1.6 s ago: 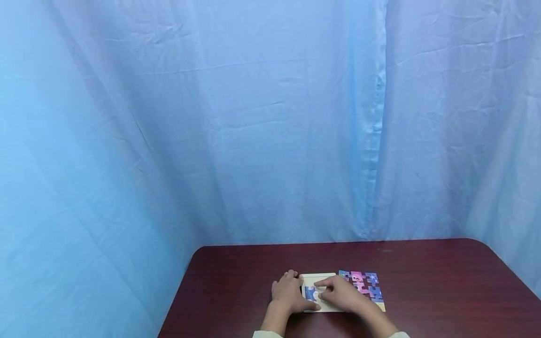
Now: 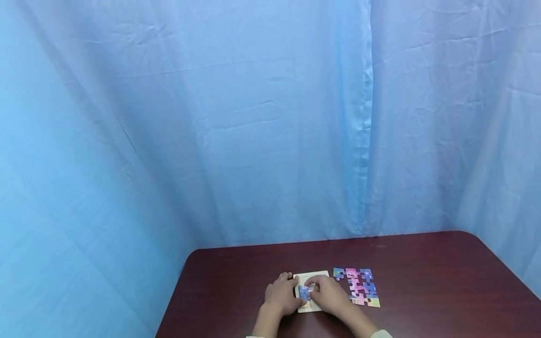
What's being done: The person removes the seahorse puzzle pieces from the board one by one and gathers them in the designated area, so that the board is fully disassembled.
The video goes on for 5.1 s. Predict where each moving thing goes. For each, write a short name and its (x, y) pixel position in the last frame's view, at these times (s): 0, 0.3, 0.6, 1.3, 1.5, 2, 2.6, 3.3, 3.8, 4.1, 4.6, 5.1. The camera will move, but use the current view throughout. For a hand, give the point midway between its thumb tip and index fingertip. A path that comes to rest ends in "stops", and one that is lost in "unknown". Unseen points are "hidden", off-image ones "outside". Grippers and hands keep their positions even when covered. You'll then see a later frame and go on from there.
blue jigsaw puzzle piece: (304, 291) (304, 291) (304, 291) (304, 296) (316, 288) (333, 268) (338, 282) (339, 287) stops
right hand: (311, 289) (311, 289) (311, 290) (312, 293) (318, 286) (339, 266) (345, 278) (344, 274) (318, 293) (310, 296) stops

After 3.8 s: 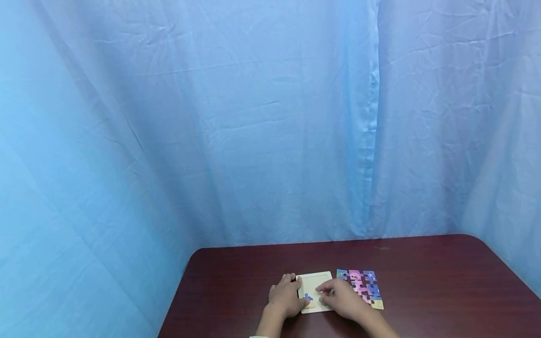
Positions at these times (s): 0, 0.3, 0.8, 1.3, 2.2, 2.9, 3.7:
blue and yellow corner puzzle piece: (309, 301) (309, 301) (308, 302) (310, 300) (318, 300) (339, 294) (345, 300)
right hand: (321, 294) (313, 296) (310, 298) (313, 297) (321, 294) (341, 287) (347, 293)

